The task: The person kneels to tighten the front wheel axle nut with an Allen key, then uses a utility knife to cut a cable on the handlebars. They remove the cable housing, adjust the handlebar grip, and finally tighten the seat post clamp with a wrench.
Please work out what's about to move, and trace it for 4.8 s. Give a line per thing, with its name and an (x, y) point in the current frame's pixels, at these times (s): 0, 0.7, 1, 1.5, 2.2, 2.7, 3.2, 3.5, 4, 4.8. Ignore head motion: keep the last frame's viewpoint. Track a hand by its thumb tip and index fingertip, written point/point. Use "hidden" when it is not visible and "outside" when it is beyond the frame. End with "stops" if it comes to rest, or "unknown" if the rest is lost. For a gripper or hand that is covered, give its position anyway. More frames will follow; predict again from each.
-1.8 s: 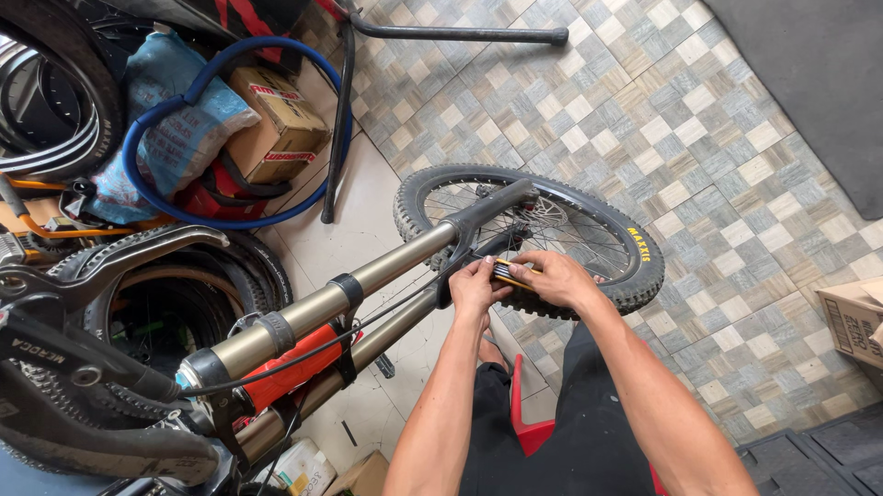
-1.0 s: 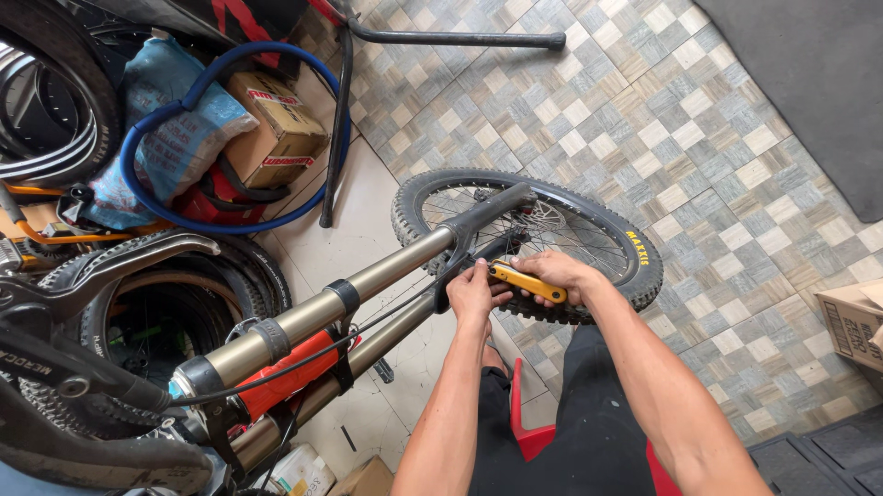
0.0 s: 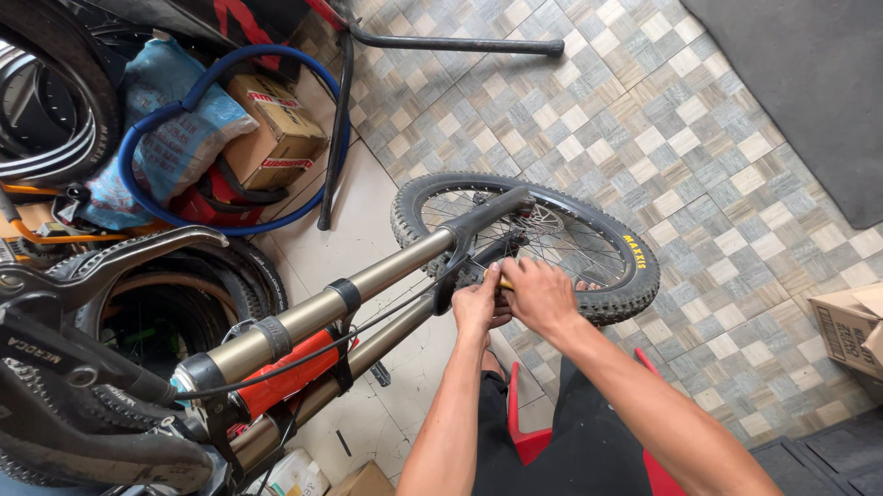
yellow folding hex key set: (506, 282) (524, 279) (515, 287) (517, 287) (525, 284) (514, 281) (516, 281) (506, 282) (519, 273) (550, 244)
black brake hose with lever and caliper: (345, 339) (345, 339) (345, 339) (345, 339) (345, 339) (345, 339) (345, 339) (345, 339) (345, 339) (363, 319)
left hand: (496, 265)/(504, 288) (503, 271)/(506, 301) (498, 275)/(514, 288) (495, 262)/(511, 292) (499, 287)/(513, 283) (504, 262)/(510, 284) (500, 262)/(512, 286) (503, 264)/(512, 292) (491, 271)/(501, 291) (471, 261)/(463, 254)
right hand: (509, 290)/(509, 269) (522, 294)/(536, 289) (533, 295)/(530, 277) (519, 301)/(528, 286) (528, 268)/(535, 290) (522, 296)/(521, 282) (515, 285)/(532, 295) (524, 293)/(524, 278) (516, 285)/(533, 279) (535, 263)/(540, 245)

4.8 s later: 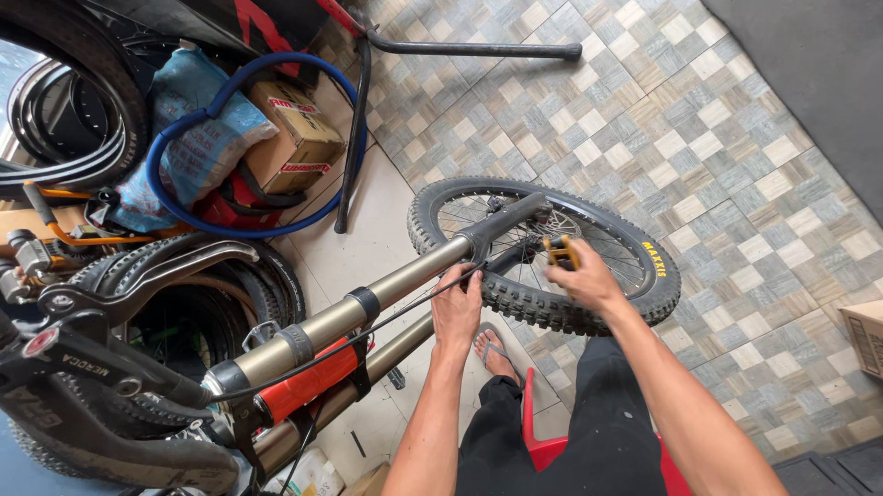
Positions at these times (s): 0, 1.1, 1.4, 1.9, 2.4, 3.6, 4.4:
yellow folding hex key set: (560, 255) (504, 244) (509, 248) (510, 242) (509, 246) (599, 314) (769, 416)
black brake hose with lever and caliper: (363, 335) (470, 371) (491, 360) (477, 346) (505, 354) outside outside
red mountain bike: (306, 383) (306, 383) (306, 383) (306, 383) (306, 383) (306, 383) (334, 462)
left hand: (478, 273)/(471, 266) (492, 259)/(491, 255) (502, 240)/(502, 234) (498, 202)/(494, 195) (508, 211)/(505, 203) outside/(656, 494) (225, 442)/(162, 335)
right hand: (545, 274)/(550, 256) (505, 269)/(498, 243) (495, 272)/(502, 254) (492, 257)/(499, 249) (493, 252)/(494, 258) (575, 337)/(575, 318) (710, 389)/(740, 399)

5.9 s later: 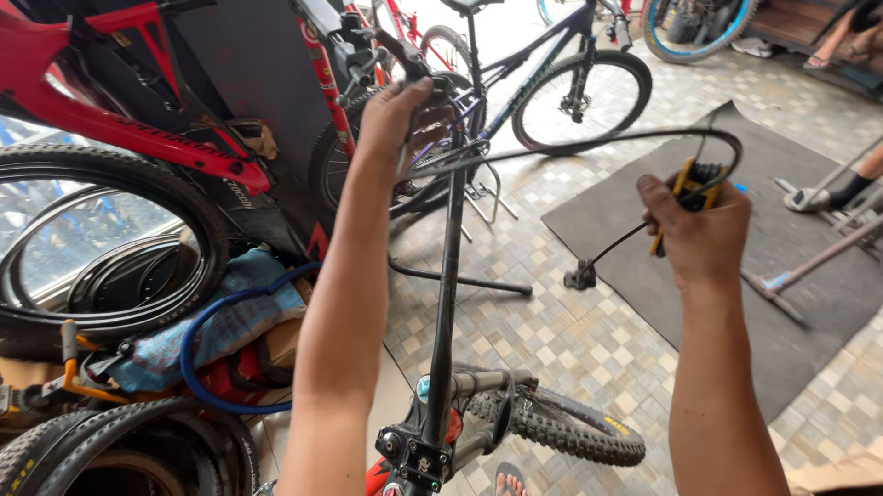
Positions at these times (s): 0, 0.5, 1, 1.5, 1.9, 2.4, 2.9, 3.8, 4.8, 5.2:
yellow folding hex key set: (693, 190) outside (744, 430) outside outside outside outside outside hidden hidden
black brake hose with lever and caliper: (635, 135) (653, 451) outside outside outside outside outside outside outside outside
red mountain bike: (421, 448) (439, 377) (444, 370) (396, 428) (371, 474) outside stops
left hand: (426, 89)/(435, 89) (427, 286)/(428, 270) (406, 469)/(414, 455) outside (519, 409)/(503, 399) (473, 384)/(473, 384) outside outside outside outside
right hand: (644, 182)/(661, 194) (809, 247)/(838, 259) (686, 409)/(709, 430) outside outside outside outside outside outside outside

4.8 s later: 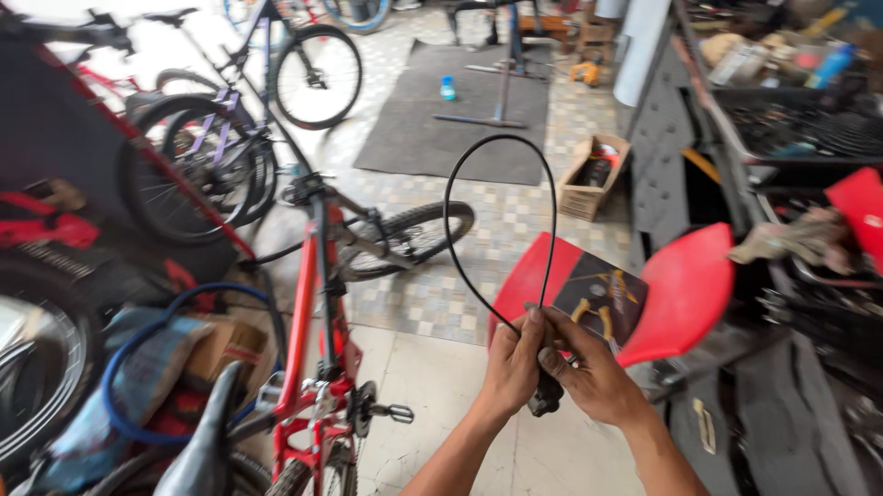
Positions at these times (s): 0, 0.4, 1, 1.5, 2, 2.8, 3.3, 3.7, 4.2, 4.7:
black brake hose with lever and caliper: (501, 136) (494, 177) (482, 155) (554, 253) (495, 179) (429, 164) (420, 143) (465, 327) (554, 317) (481, 290)
left hand: (536, 313)/(553, 344) (480, 334)/(487, 337) (446, 306)/(458, 325) (480, 321)/(482, 330) (476, 311)/(478, 329) (472, 260)/(456, 260) (425, 315)/(430, 292) (456, 322)/(454, 311) (496, 402)/(462, 417) (440, 312)/(426, 348)
right hand: (546, 344)/(538, 308) (479, 335)/(463, 327) (498, 322)/(476, 336) (529, 301)/(511, 306) (522, 310)/(505, 319) (453, 316)/(456, 325) (503, 299)/(510, 299) (491, 360)/(499, 352) (615, 257)/(627, 246) (542, 293)/(504, 315)

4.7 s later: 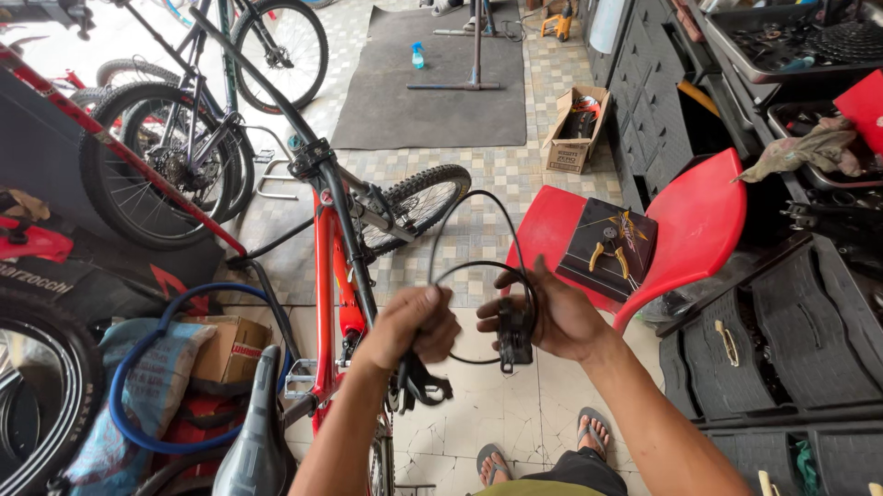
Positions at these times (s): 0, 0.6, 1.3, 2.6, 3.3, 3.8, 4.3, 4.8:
black brake hose with lever and caliper: (480, 265) (480, 265) (542, 285) (665, 351) outside outside hidden hidden
yellow-handled cable cutters: (608, 249) (608, 249) (608, 249) (608, 249) (608, 249) (608, 249) (608, 249) (600, 292)
left hand: (440, 292)/(428, 330) (437, 246)/(440, 254) (493, 267)/(497, 284) (627, 339)/(634, 359) (707, 387)/(701, 380) (686, 360)/(678, 369) (601, 338)/(621, 385) (485, 368)/(474, 364)
right hand: (543, 263)/(505, 288) (564, 293)/(559, 279) (578, 259)/(572, 265) (670, 399)/(660, 384) outside outside (661, 270)/(670, 249) (586, 292)/(600, 274)

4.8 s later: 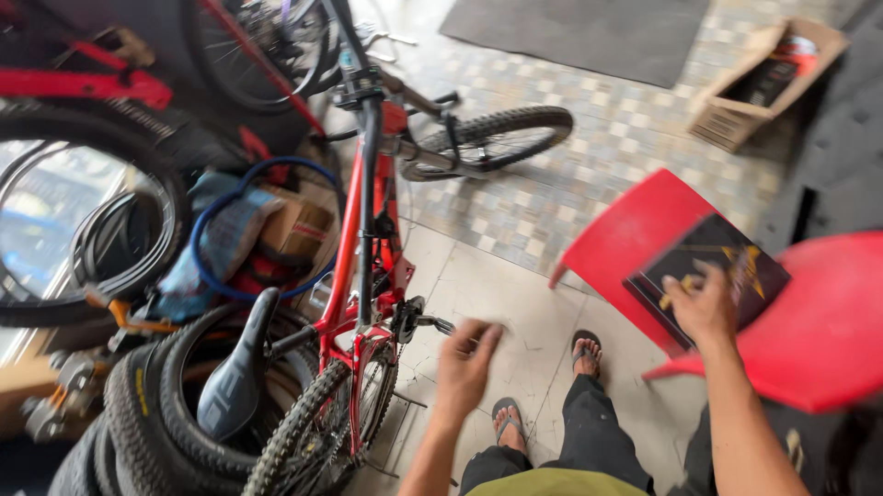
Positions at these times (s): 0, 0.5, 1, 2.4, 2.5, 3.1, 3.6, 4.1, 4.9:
red mountain bike: (370, 220) (357, 242) (359, 202) (419, 13) (384, 53) (314, 285) (335, 270) (346, 278) (350, 290)
yellow-handled cable cutters: (686, 287) (688, 346) (685, 363) (626, 247) (629, 245) (619, 302) stops
left hand: (498, 333)/(489, 322) (371, 340)/(364, 363) (461, 218)/(480, 242) (455, 68)/(479, 69) (461, 93)/(482, 91) outside outside outside outside
right hand: (667, 281)/(699, 266) (674, 331)/(749, 341) (654, 345)/(716, 351) (600, 241)/(635, 225) (587, 242)/(616, 221) (431, 187)/(473, 141) (461, 191)/(506, 182) (486, 210)/(516, 205) (475, 208)/(529, 218)

